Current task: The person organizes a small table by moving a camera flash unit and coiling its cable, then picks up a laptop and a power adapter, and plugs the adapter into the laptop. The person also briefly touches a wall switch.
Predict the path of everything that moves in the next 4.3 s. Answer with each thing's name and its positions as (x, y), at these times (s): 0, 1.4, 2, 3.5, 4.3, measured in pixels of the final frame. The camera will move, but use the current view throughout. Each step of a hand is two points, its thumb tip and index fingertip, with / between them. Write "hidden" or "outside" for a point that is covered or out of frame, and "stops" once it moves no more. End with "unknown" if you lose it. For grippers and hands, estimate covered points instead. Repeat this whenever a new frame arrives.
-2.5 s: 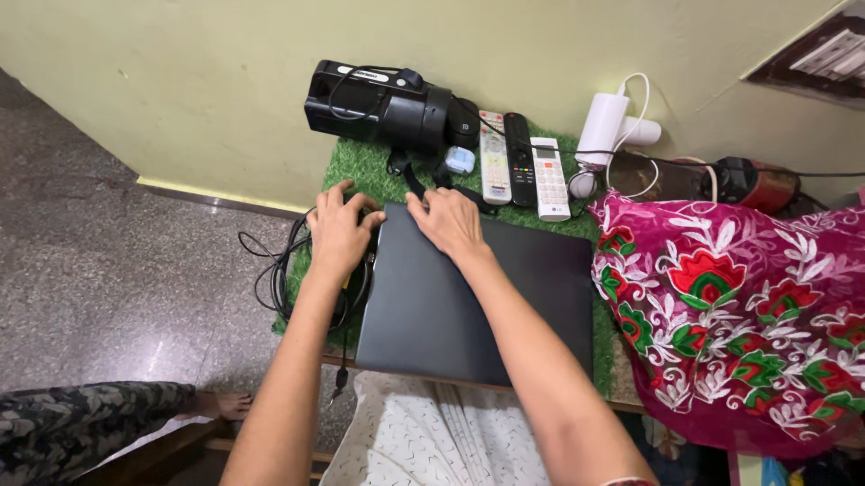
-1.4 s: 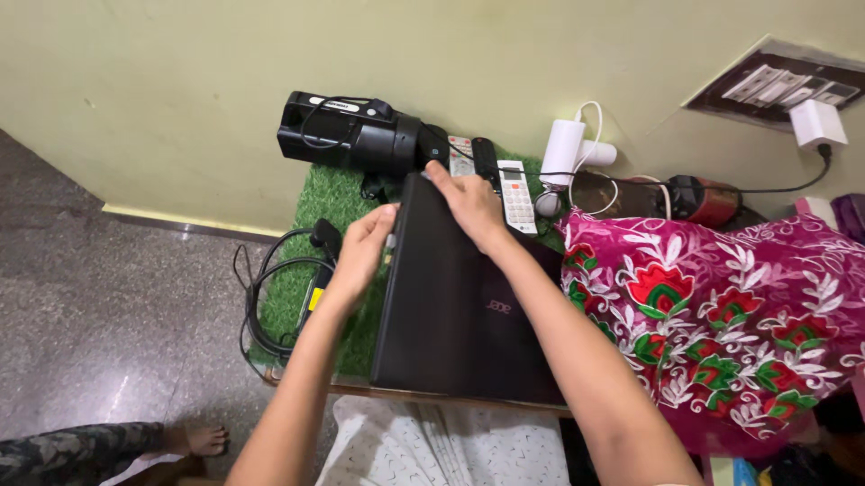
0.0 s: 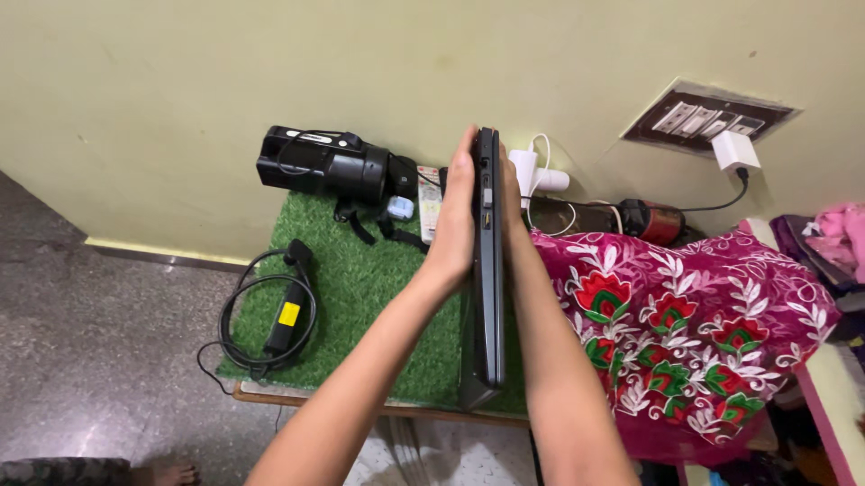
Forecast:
dark gray Acer laptop: (487, 270) (525, 280) (484, 268) (387, 298) (427, 321)
left hand: (458, 158)/(473, 130) (521, 133)/(553, 135) (469, 143)/(493, 153) (333, 179)/(364, 175) (343, 215)/(373, 210)
right hand: (497, 139)/(474, 146) (533, 154)/(504, 157) (514, 139)/(483, 161) (380, 156)/(367, 180) (386, 208)/(379, 209)

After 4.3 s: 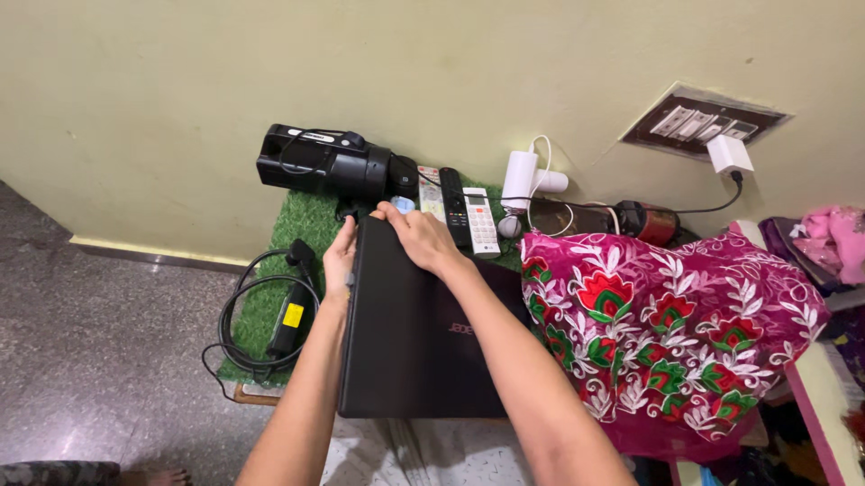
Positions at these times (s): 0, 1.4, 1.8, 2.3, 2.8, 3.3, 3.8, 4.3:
dark gray Acer laptop: (430, 324) (446, 330) stops
black power adapter with cable: (289, 317) (289, 317) (289, 317) (289, 317) (289, 317) (284, 317) (287, 316) (308, 289)
left hand: (346, 218)/(376, 213) (362, 260)/(352, 245) (367, 265)/(356, 247) (365, 269)/(357, 250) (363, 273)/(359, 241) (291, 236)/(277, 218) (273, 249)/(270, 244) (269, 248)/(259, 243)
right hand: (390, 210)/(381, 212) (385, 234)/(405, 253) (394, 233)/(407, 251) (391, 251)/(399, 259) (381, 257)/(384, 255) (310, 268)/(324, 250) (289, 289)/(316, 245) (317, 259)/(338, 237)

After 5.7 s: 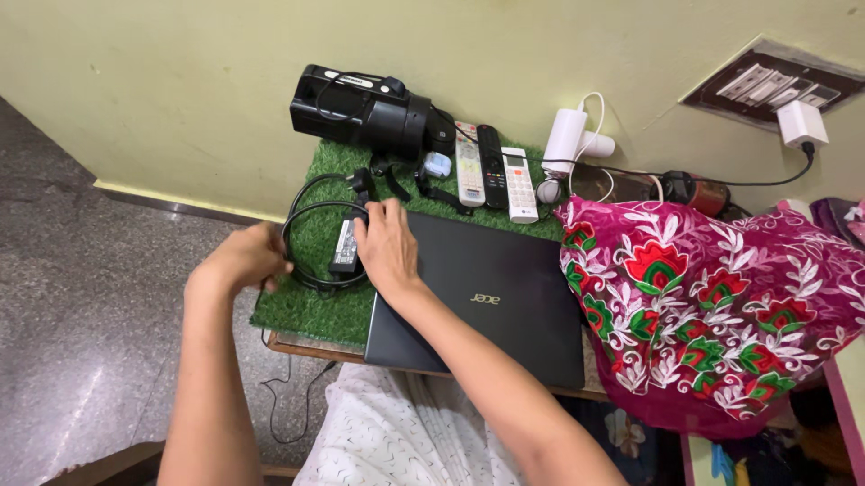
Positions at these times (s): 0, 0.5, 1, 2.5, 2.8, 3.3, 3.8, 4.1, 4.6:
black power adapter with cable: (343, 247) (352, 231) (358, 229) (356, 245) (359, 242) (364, 237) (364, 250) (362, 237) (346, 246)
left hand: (288, 269)/(276, 261) (349, 227)/(327, 218) (360, 232)/(357, 228) (368, 214)/(380, 231) (362, 212)/(370, 225) (371, 167)/(383, 175) (376, 184)/(385, 205) (364, 179)/(372, 190) (370, 171)/(385, 184)
right hand: (357, 220)/(370, 207) (335, 255)/(326, 257) (343, 250)/(339, 258) (422, 179)/(408, 183) (434, 180)/(417, 183) (336, 253)/(328, 261) (435, 161)/(420, 170) (412, 186)/(399, 194) (354, 228)/(341, 239)

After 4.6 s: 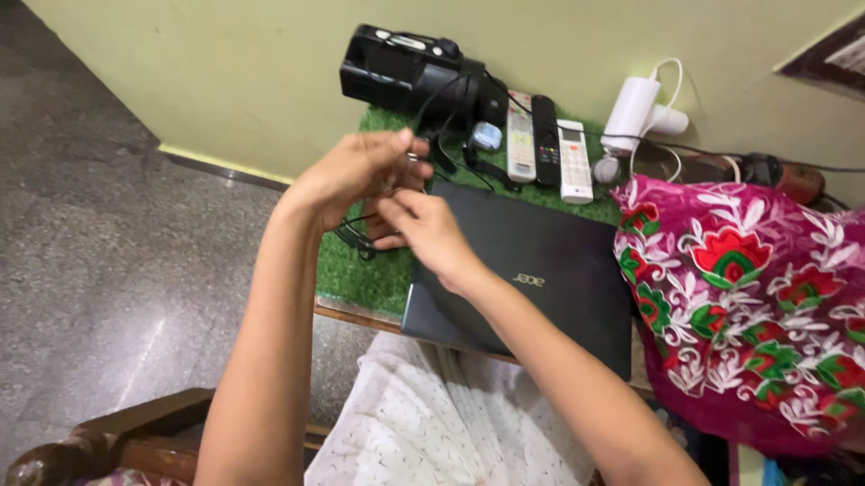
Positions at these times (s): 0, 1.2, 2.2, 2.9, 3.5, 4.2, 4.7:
black power adapter with cable: (374, 219) (386, 214) (391, 215) (384, 222) (390, 216) (389, 206) (371, 200)
left hand: (401, 140)/(417, 156) (387, 189)/(401, 185) (362, 204)/(374, 203) (345, 138)/(345, 142) (384, 188)/(311, 139) (446, 192)/(438, 187) (422, 173)/(411, 166)
right hand: (382, 201)/(369, 212) (456, 133)/(439, 140) (414, 159)/(395, 168) (398, 199)/(389, 190) (441, 187)/(436, 182) (467, 185)/(472, 182) (453, 190)/(472, 176)

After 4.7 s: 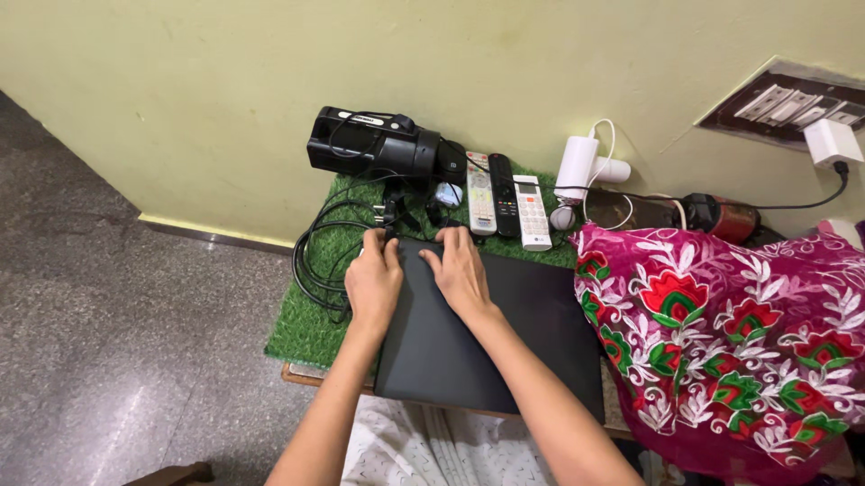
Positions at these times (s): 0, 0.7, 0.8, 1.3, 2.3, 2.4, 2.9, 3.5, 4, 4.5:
dark gray Acer laptop: (488, 329) (488, 329) (488, 329) (488, 329) (483, 329) (485, 333) (500, 316) (518, 320) stops
black power adapter with cable: (345, 267) (337, 260) (336, 256) (337, 256) (330, 256) (333, 256) (351, 268) (365, 271) stops
left hand: (392, 239)/(382, 233) (386, 229)/(377, 229) (388, 227)/(379, 227) (384, 227)/(375, 225) (374, 225)/(366, 225) (377, 222)/(370, 222) (420, 215)/(422, 206) (451, 220)/(451, 221) (459, 220)/(451, 217) (461, 220)/(452, 219)
right hand: (423, 252)/(440, 236) (419, 239)/(435, 241) (420, 237)/(435, 241) (422, 234)/(439, 242) (407, 227)/(427, 248) (407, 229)/(428, 250) (465, 188)/(479, 218) (485, 187)/(493, 220) stops

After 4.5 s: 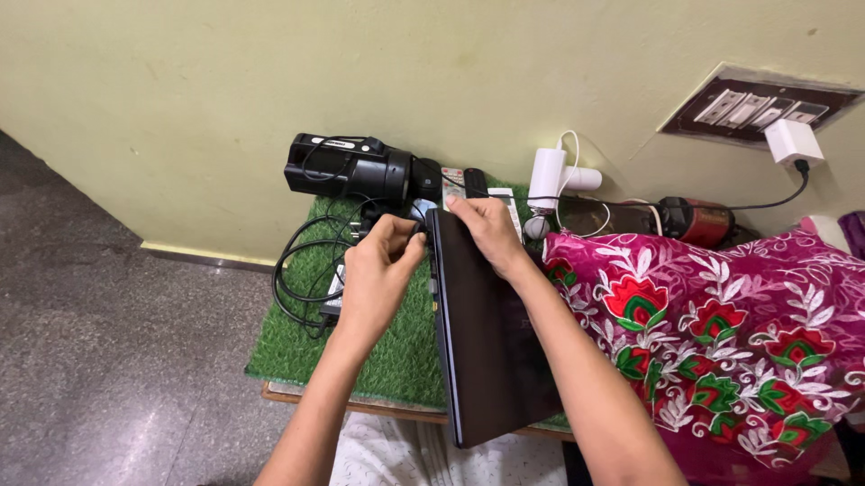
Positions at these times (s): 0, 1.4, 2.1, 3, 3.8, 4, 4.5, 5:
dark gray Acer laptop: (489, 328) (486, 338) (472, 335) stops
left hand: (421, 235)/(414, 235) (412, 248)/(397, 255) (386, 253)/(387, 271) (387, 322)/(367, 302) (386, 329)/(362, 305) (380, 329)/(363, 305) (356, 305)/(344, 271) (358, 296)/(339, 270)
right hand: (453, 198)/(464, 231) (444, 209)/(463, 236) (419, 218)/(433, 239) (400, 239)/(414, 256) stops

